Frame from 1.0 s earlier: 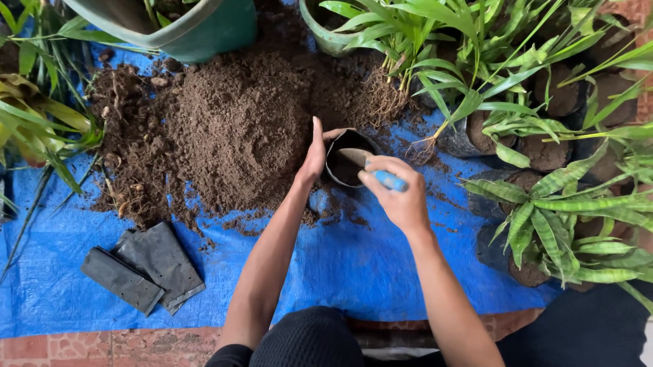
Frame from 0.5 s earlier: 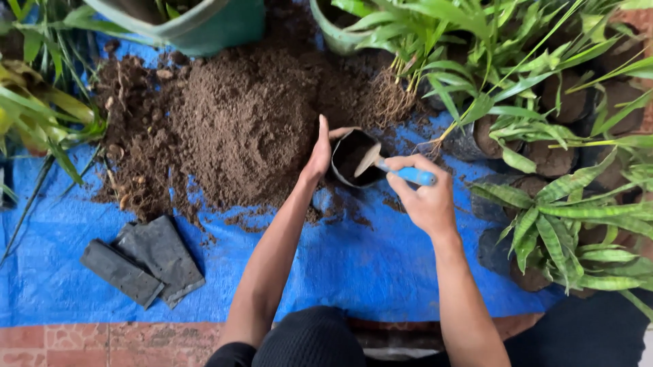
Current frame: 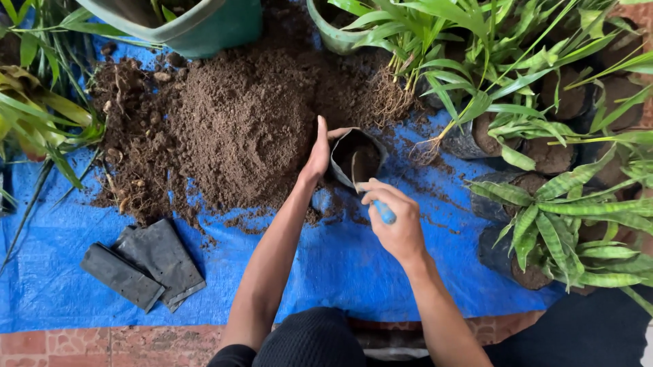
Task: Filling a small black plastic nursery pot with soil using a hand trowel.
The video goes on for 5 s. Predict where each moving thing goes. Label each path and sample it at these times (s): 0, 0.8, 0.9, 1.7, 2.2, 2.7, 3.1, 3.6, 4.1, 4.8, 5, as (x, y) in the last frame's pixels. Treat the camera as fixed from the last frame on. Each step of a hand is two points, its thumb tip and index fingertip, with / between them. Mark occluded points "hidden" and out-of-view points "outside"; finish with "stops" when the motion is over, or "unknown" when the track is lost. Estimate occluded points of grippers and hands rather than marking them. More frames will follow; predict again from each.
hand trowel with blue handle: (368, 193) (373, 183) (372, 184) (371, 184) (375, 184) (382, 169) (381, 158) (382, 169) (378, 172) (372, 176) (371, 175)
right hand: (372, 203)/(361, 203) (374, 196)/(365, 197) (371, 201)/(363, 201) (374, 198)/(365, 203) (375, 192)/(368, 196) (376, 173)/(380, 167) (368, 154)/(379, 152) (379, 175)/(378, 166) (371, 173)/(376, 167) (371, 185)/(367, 174) (368, 178)/(363, 168)

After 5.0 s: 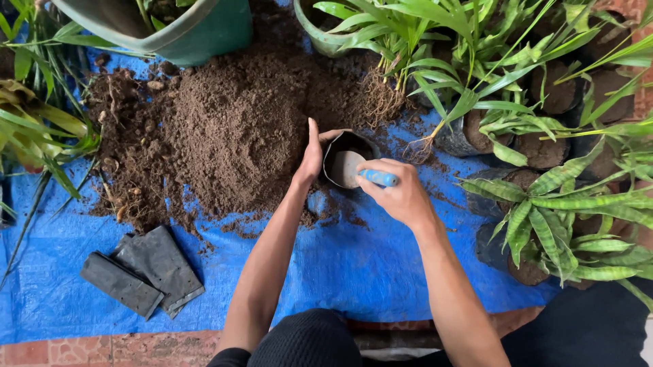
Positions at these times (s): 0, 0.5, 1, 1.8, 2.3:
right hand: (361, 176)/(356, 166) (353, 166)/(354, 157) (365, 168)/(368, 159) (368, 173)/(370, 167) (358, 198)/(348, 187)

